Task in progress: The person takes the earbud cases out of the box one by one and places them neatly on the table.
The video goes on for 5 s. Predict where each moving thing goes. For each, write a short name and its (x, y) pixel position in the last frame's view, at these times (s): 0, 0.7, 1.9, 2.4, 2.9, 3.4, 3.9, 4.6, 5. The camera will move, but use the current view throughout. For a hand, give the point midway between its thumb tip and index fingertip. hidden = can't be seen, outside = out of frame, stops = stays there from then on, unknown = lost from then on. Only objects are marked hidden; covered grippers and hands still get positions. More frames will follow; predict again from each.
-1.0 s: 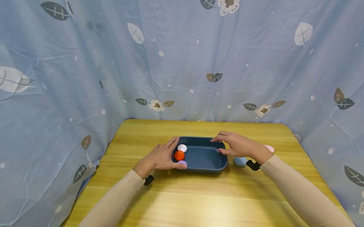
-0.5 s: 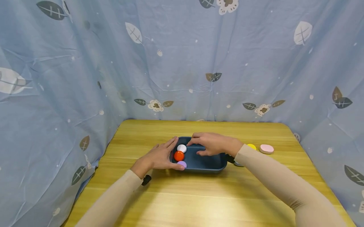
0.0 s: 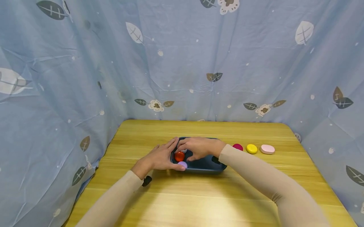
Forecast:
orange earbud case: (179, 156) (180, 157) (199, 148) (221, 149) (247, 154) (258, 159) (257, 161) stops
right hand: (180, 158) (178, 159) (196, 150) (218, 150) (245, 157) (256, 161) (254, 164) (233, 148) (206, 145)

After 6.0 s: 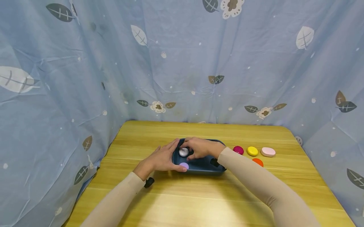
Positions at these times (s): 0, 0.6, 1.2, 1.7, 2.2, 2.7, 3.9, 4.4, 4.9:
white earbud case: (184, 152) (183, 155) (188, 150) (205, 144) (228, 148) (257, 153) (273, 163) stops
right hand: (181, 155) (181, 156) (186, 151) (203, 146) (228, 150) (254, 156) (272, 163) (255, 153) (221, 148)

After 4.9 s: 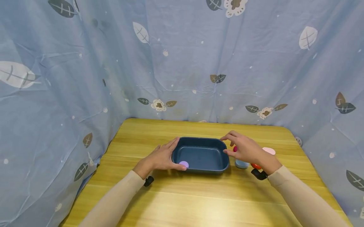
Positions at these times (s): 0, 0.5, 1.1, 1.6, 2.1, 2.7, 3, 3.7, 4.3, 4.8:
purple earbud case: (184, 165) (184, 165) (184, 165) (184, 164) (185, 159) (197, 155) (208, 155) (236, 162) (244, 172) (245, 176)
right hand: (221, 147) (196, 152) (182, 163) (181, 167) (183, 161) (195, 157) (206, 157) (234, 164) (242, 174) (242, 178)

